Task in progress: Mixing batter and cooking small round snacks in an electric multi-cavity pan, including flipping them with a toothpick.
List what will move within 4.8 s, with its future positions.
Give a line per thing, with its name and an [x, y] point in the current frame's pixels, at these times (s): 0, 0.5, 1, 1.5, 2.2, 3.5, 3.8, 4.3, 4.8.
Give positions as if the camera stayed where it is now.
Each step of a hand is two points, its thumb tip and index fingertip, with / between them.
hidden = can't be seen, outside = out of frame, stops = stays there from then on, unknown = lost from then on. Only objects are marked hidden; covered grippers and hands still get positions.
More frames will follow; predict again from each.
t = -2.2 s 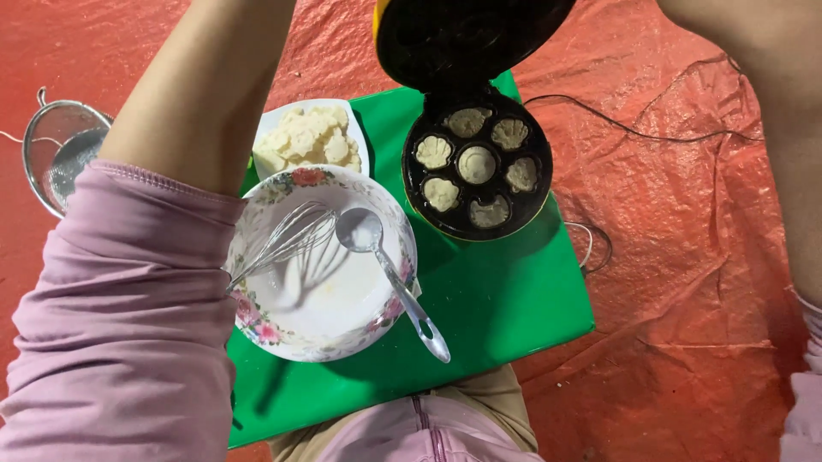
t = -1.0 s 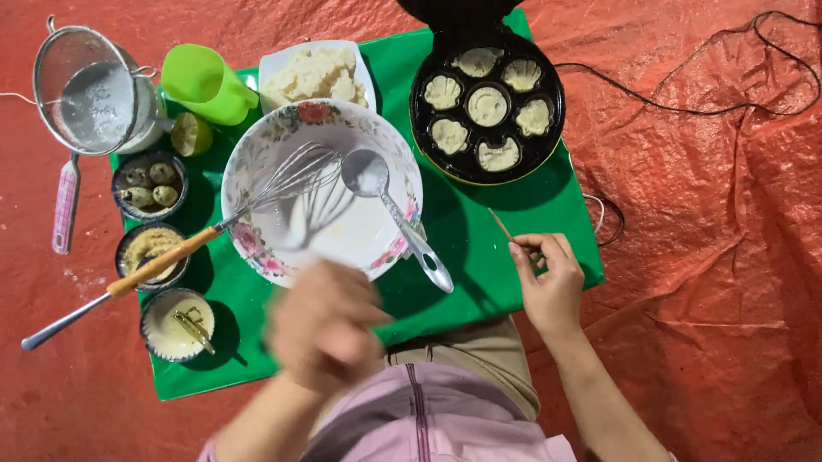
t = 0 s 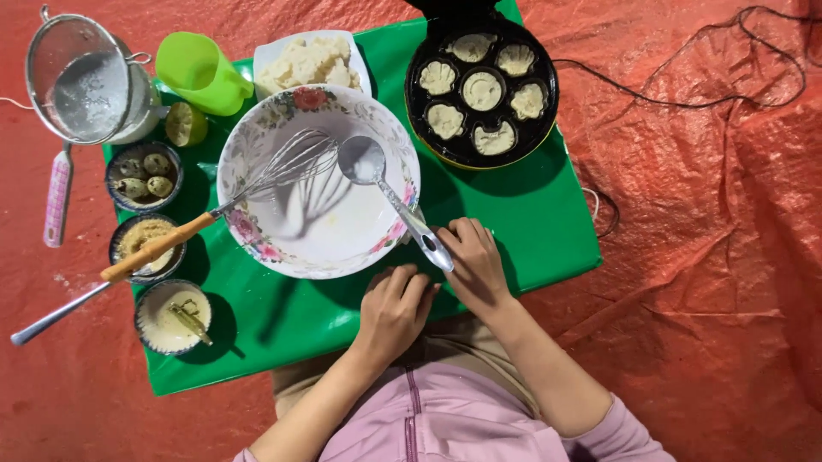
thin wooden stick: [454, 226] [433, 233] stops
black power plug: hidden hidden hidden [563, 230] [567, 230] [660, 254] [652, 262] [655, 260] [624, 302]
black power strip: hidden hidden [576, 226] [576, 226] [576, 226] [620, 262] [617, 269] [619, 264] [598, 261]
left hand: [436, 283]/[425, 280] [475, 299]/[457, 305] [477, 298]/[474, 283] [446, 316]/[441, 293] [446, 307]/[438, 287] [617, 262]/[622, 238] [609, 260]/[619, 243] [616, 256]/[622, 248] [611, 257]/[609, 253]
right hand: [446, 243]/[439, 240] [597, 219]/[601, 226] [591, 273]/[594, 271] [556, 245]/[558, 245] [554, 234]/[561, 236] [661, 268]/[665, 268] [653, 274]/[656, 273] [653, 277]/[655, 274] [624, 315]/[628, 313]

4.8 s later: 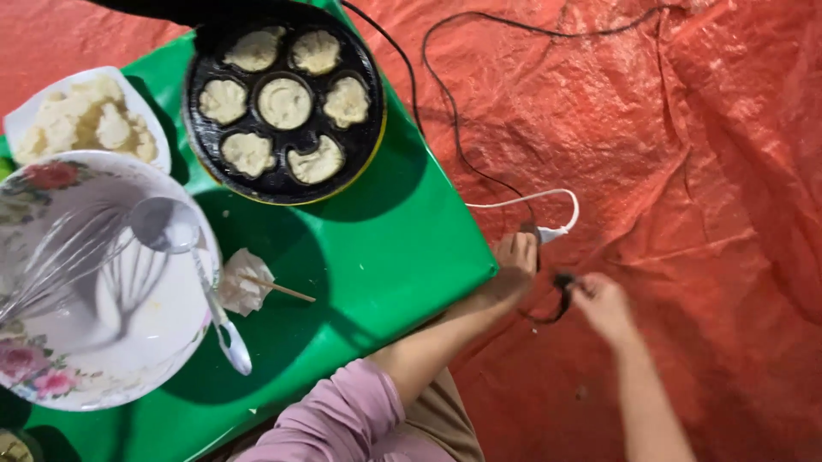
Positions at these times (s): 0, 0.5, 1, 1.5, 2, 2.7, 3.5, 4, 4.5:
black power plug: [564, 282] [482, 220] [482, 220] [482, 220] hidden hidden hidden hidden hidden
left hand: [524, 246]/[523, 241] [528, 244]/[532, 239] [529, 251]/[532, 241] [466, 403]/[484, 352] [447, 411]/[444, 384] [418, 410]/[430, 372] outside/[348, 452] [335, 430]/[371, 393] [331, 427]/[368, 391]
right hand: [572, 292]/[577, 288] [552, 271]/[579, 238] [568, 259]/[537, 238] [524, 229]/[519, 220] [479, 232]/[478, 224] [346, 256]/[350, 253] [253, 298]/[248, 284] [262, 243]/[250, 235] unknown

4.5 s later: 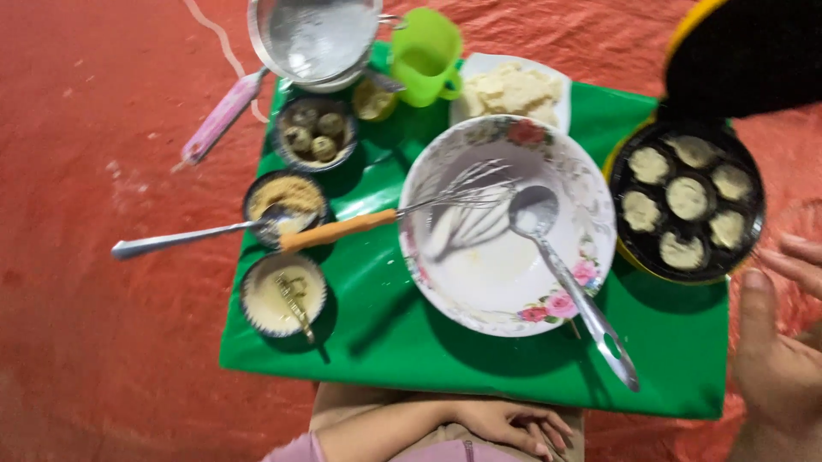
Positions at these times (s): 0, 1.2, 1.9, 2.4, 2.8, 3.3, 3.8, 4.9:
thin wooden stick: [575, 330] hidden hidden hidden [588, 370] [596, 360] [628, 337] [788, 273]
left hand: [543, 449]/[573, 438] outside [518, 396]/[506, 404] [561, 393]/[555, 391] [559, 397]/[544, 400] [565, 406]/[544, 410] [555, 389]/[534, 391] [556, 384]/[527, 393]

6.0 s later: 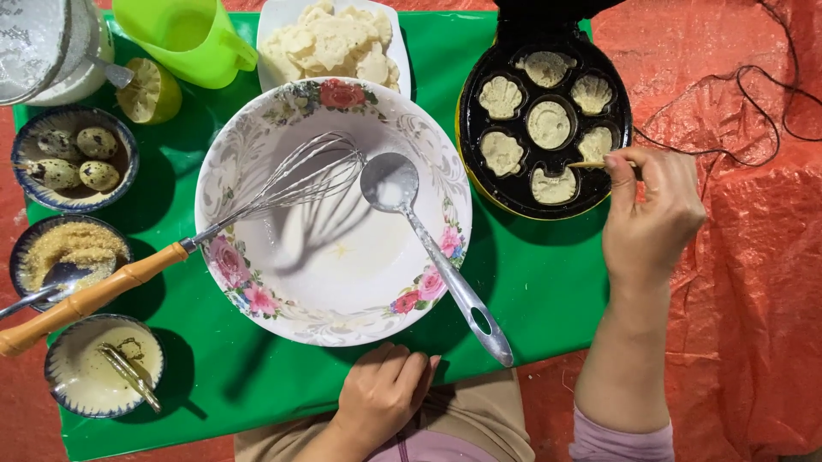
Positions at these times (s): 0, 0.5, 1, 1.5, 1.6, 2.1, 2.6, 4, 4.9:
thin wooden stick: [598, 166] [600, 161] [596, 159] [603, 154] [612, 154] [649, 195] [664, 171] [599, 89] [542, 116]
left hand: [437, 359]/[411, 380] [438, 360]/[410, 379] [438, 359]/[410, 379] [437, 360]/[419, 369] [438, 365]/[421, 369] [450, 365]/[424, 374] [448, 358]/[424, 370] stops
right hand: [614, 151]/[618, 162] [617, 145]/[622, 158] [608, 145]/[615, 158] [612, 133]/[622, 151] [639, 138]/[643, 152] [687, 187]/[668, 197] [681, 190]/[683, 178] [628, 69]/[620, 76] [556, 97]/[554, 108]

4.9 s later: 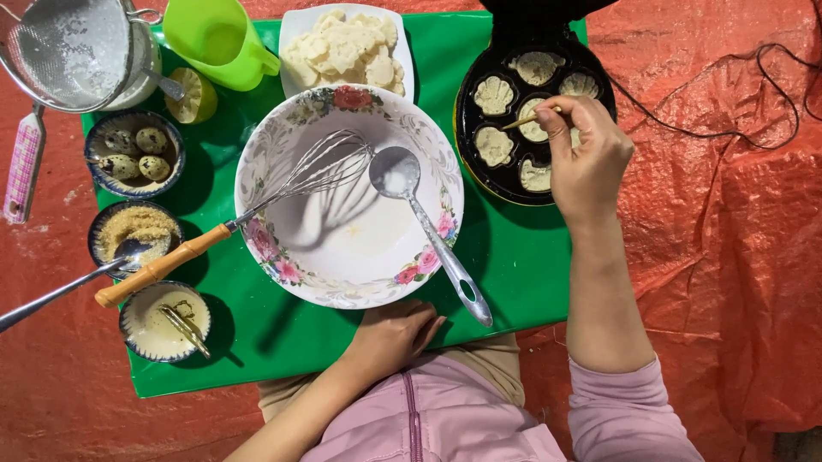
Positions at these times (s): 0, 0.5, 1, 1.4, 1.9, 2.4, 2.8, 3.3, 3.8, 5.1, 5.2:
thin wooden stick: [528, 119] [521, 121] [518, 124] [512, 123] [516, 127] [603, 137] [613, 176] [593, 184] [595, 183] [604, 189] [606, 187]
left hand: [436, 315]/[424, 329] [438, 314]/[424, 327] [437, 319]/[428, 326] [437, 367]/[428, 370] [152, 346]/[146, 318] [193, 287]/[125, 263] [157, 295]/[115, 276] [313, 280]/[315, 275] [333, 277]/[338, 274] [350, 280]/[357, 276] [349, 281]/[358, 278]
right hand: [540, 104]/[539, 112] [532, 106]/[531, 113] [518, 118]/[523, 123] [516, 115]/[524, 117] [518, 116]/[529, 120] [627, 135]/[623, 137] [637, 173]/[631, 174] [609, 181]/[605, 182] [617, 180]/[611, 182] [627, 184]/[619, 187] [627, 183]/[621, 185]

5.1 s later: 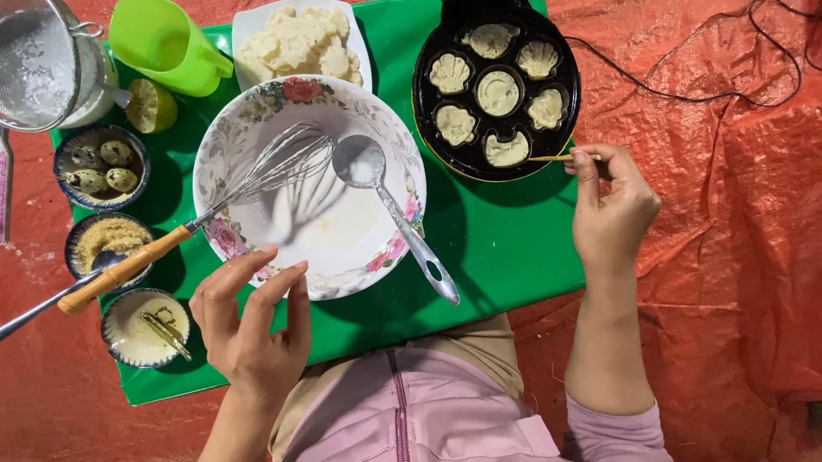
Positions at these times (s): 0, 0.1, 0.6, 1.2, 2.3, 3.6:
thin wooden stick: [560, 158] [562, 156] [562, 136] [527, 75] [534, 188] [542, 147]
wire whisk with wooden handle: [203, 219] [203, 219] [203, 219] [203, 219] [203, 219] [221, 234]
left hand: [295, 271]/[301, 267] [294, 272]/[303, 269] [292, 281]/[302, 278] [261, 285]/[265, 279] [164, 270]/[132, 254] [145, 285]/[165, 272]
right hand: [582, 150]/[576, 155] [582, 149]/[578, 152] [582, 132]/[579, 131] [540, 66]/[541, 66] [559, 202]/[565, 196] [560, 166]/[576, 161]

